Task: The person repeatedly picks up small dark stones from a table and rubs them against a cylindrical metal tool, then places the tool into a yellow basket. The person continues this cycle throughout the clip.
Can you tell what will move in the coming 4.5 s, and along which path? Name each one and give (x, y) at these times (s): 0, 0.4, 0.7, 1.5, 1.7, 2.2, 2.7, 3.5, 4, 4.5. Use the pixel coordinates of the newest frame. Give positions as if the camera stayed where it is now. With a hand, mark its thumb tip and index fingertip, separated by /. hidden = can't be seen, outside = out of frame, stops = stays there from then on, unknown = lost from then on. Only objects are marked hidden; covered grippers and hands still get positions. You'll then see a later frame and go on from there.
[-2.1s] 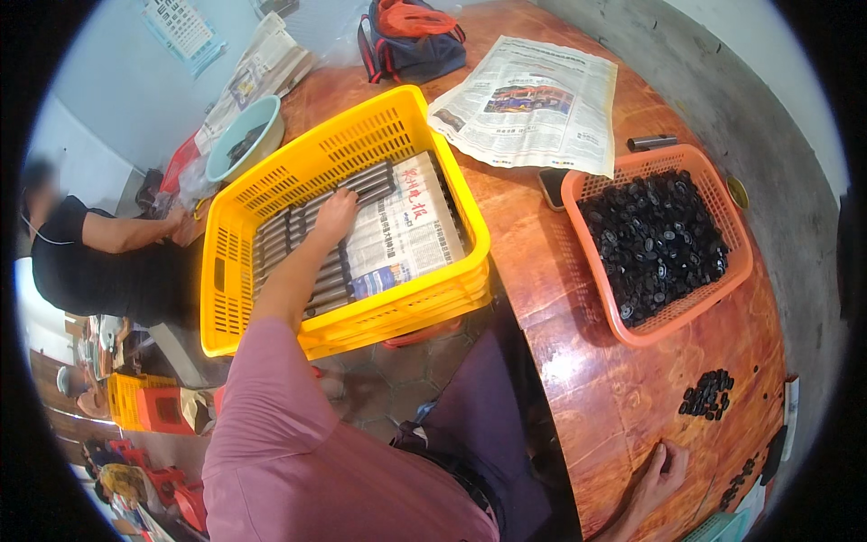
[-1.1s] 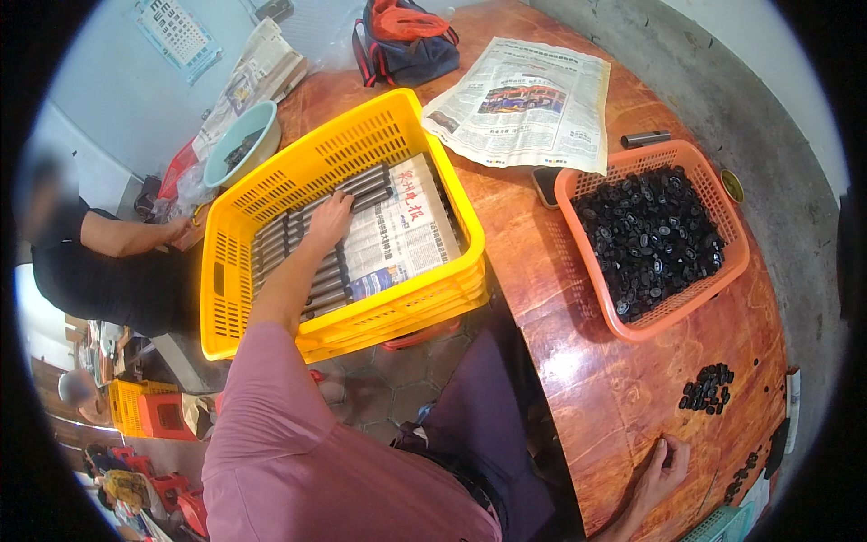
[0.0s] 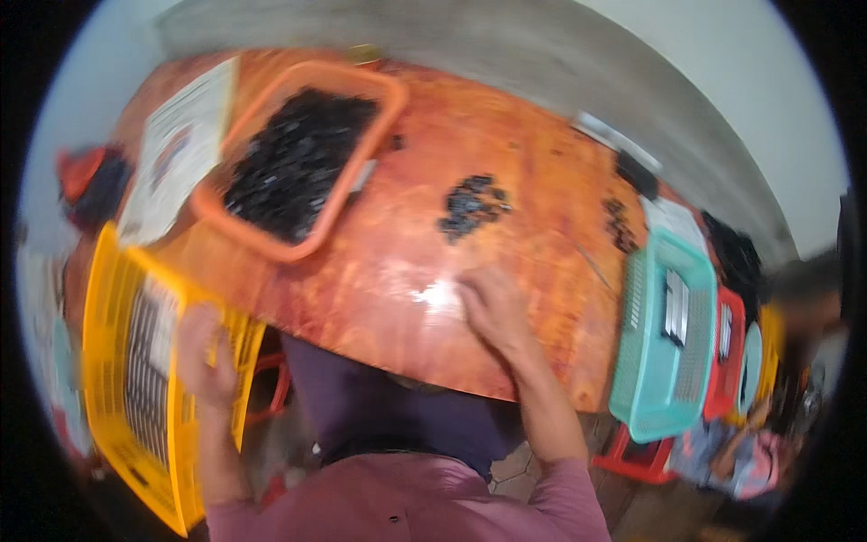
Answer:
silver metal tube with oval hole: hidden hidden (676, 309) (508, 274) (438, 254) (437, 235) (448, 241) (456, 261) (458, 260) (468, 268)
left hand: (220, 327)/(214, 312) (413, 307)/(416, 274) (417, 305)/(419, 277) (471, 285)/(473, 260) (441, 232)/(449, 223) (434, 220)/(446, 208) (449, 225)/(460, 212) (461, 254)/(471, 232) (462, 251)/(472, 230) (471, 263)/(480, 235)
right hand: (465, 288)/(466, 283) (589, 343)/(595, 332) (664, 317)/(673, 315) (513, 323)/(524, 297) (464, 297)/(470, 276) (467, 240)/(467, 224) (520, 257)/(517, 251) (511, 263)/(516, 247) (510, 265)/(516, 253) (500, 269)/(511, 252)

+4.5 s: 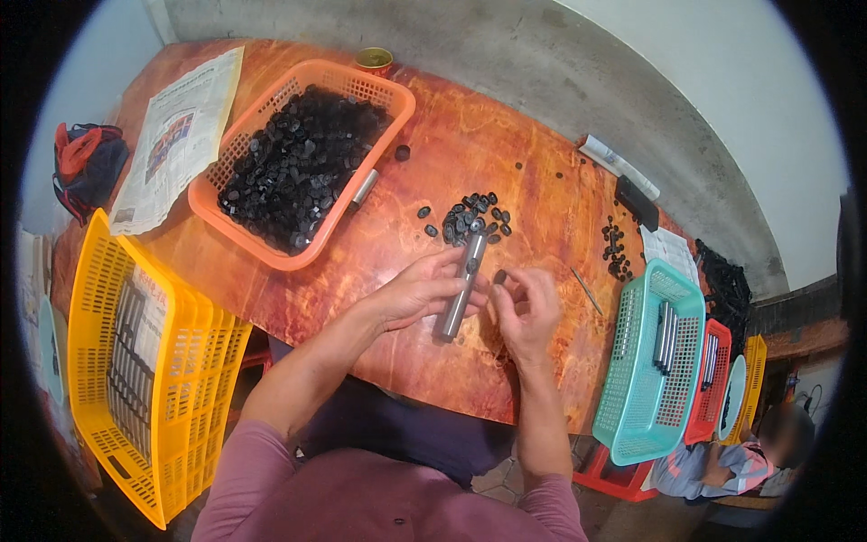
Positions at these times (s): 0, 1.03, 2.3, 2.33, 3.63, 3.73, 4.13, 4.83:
silver metal tube with oval hole: (463, 285) (443, 296) (452, 300) (452, 301) (463, 314) (464, 313) (462, 316) (454, 301)
left hand: (467, 280)/(477, 252) (454, 263)/(480, 279) (464, 295)/(472, 298) (464, 295)/(471, 298) (454, 327)/(464, 302) (455, 328)/(465, 303) (454, 328)/(465, 306) (446, 337)/(461, 315)
right hand: (495, 288)/(507, 272) (487, 287)/(501, 263) (493, 285)/(486, 278) (494, 285)/(486, 277) (485, 326)/(492, 311) (485, 326)/(492, 312) (478, 263)/(487, 267) (477, 275)/(485, 275)

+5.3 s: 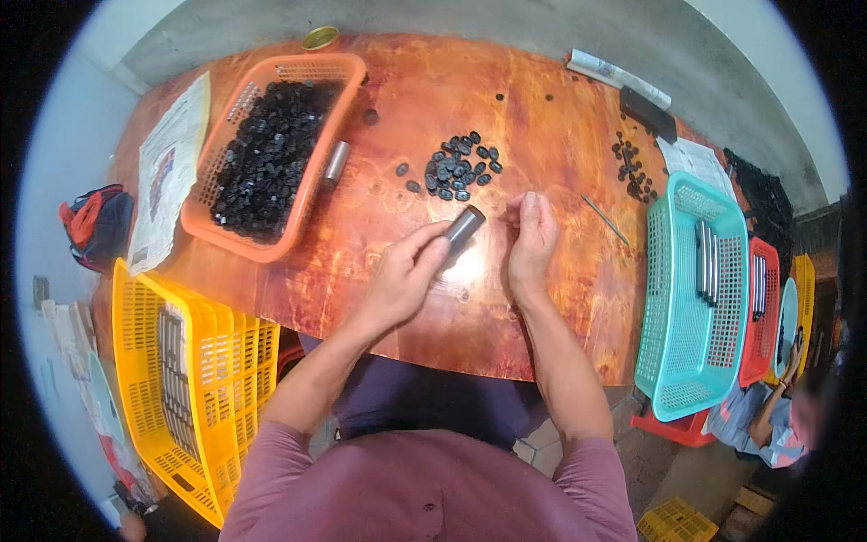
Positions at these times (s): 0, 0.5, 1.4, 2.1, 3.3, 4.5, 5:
silver metal tube with oval hole: (444, 248) (440, 279) (438, 238) (442, 255) (462, 287) (404, 293) (136, 339)
left hand: (446, 244)/(451, 231) (442, 280)/(456, 274) (449, 249)/(446, 212) (470, 226)/(473, 254) (458, 261)/(470, 295) (381, 306)/(383, 282) (152, 342)/(142, 335)
right hand: (525, 192)/(506, 205) (499, 196)/(492, 212) (440, 265)/(436, 227) (431, 259)/(441, 246) (435, 291)/(444, 282) (477, 226)/(463, 232) (488, 217)/(480, 224)

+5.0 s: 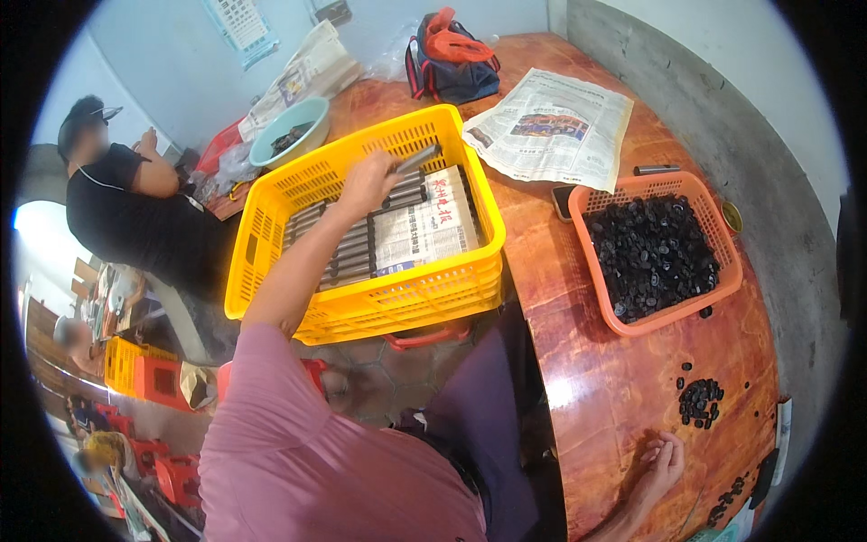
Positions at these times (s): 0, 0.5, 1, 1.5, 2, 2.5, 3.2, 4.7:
silver metal tube with oval hole: (404, 165) (395, 210) (391, 211) (394, 212) stops
left hand: (399, 180)/(398, 165) (389, 215)/(390, 209) (366, 222)/(367, 211) (374, 227)/(367, 220) (370, 207)/(368, 190) (404, 202)/(390, 184) (419, 235)/(428, 210) (386, 219)/(393, 199)

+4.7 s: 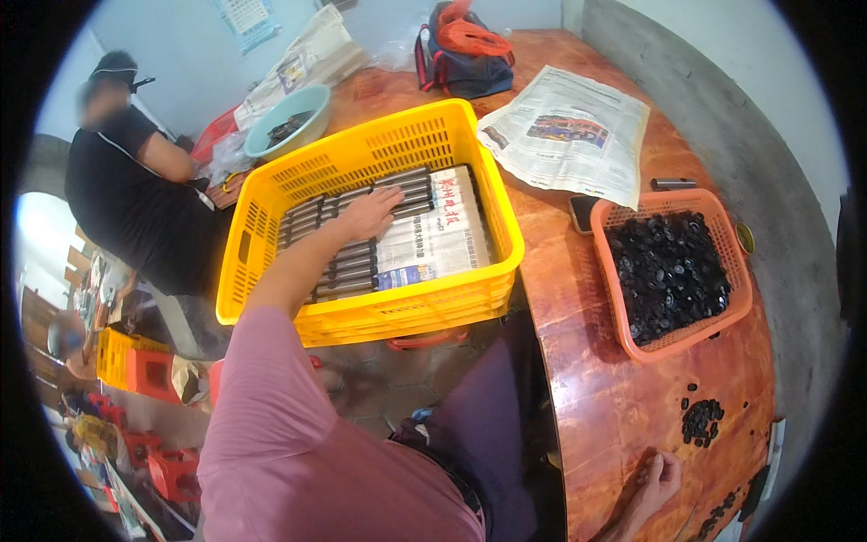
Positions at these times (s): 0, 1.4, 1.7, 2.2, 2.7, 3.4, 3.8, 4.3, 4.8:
silver metal tube with oval hole: hidden hidden hidden outside outside (664, 514) (636, 435) stops
left hand: (387, 218)/(395, 197) (585, 474)/(620, 460) (587, 477)/(619, 462) (592, 479)/(619, 468) (593, 482)/(617, 469) (622, 485)/(641, 466) (647, 429)/(652, 429) (642, 443)/(657, 426) (645, 440)/(656, 428)
right hand: (660, 453)/(655, 455) outside unknown

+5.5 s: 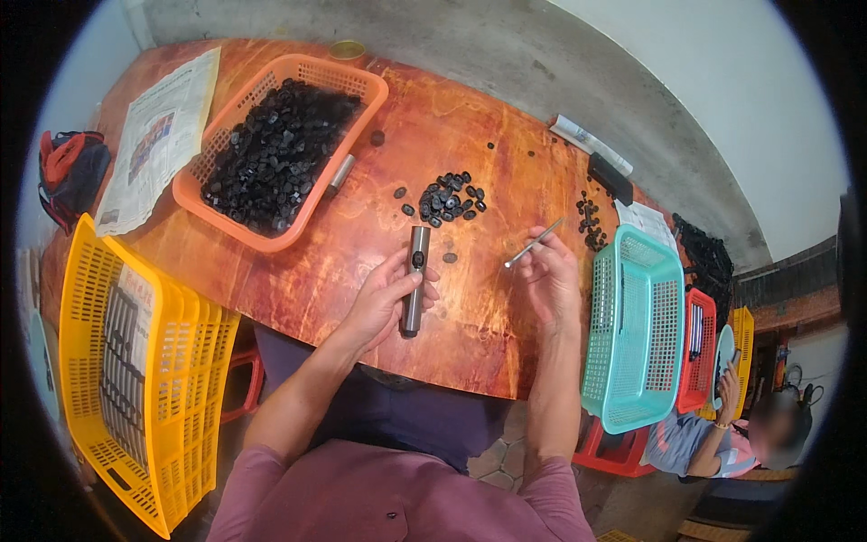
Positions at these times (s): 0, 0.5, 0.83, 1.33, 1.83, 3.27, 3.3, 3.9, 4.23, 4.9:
thin metal pick tool: (534, 243) (475, 256) (470, 263) (465, 266) (467, 260) (558, 264) stops
small black oval piece: (450, 257) hidden hidden hidden hidden (449, 266) (449, 266) (461, 269) (469, 268) (479, 266)
right hand: (536, 243)/(532, 229) (473, 253)/(470, 249) (462, 260)/(456, 254) (458, 263)/(454, 259) (468, 254)/(463, 253) (454, 262)/(458, 260) (455, 263)/(459, 262) (466, 272)/(464, 266) (479, 263)/(482, 256) (491, 257)/(491, 249)

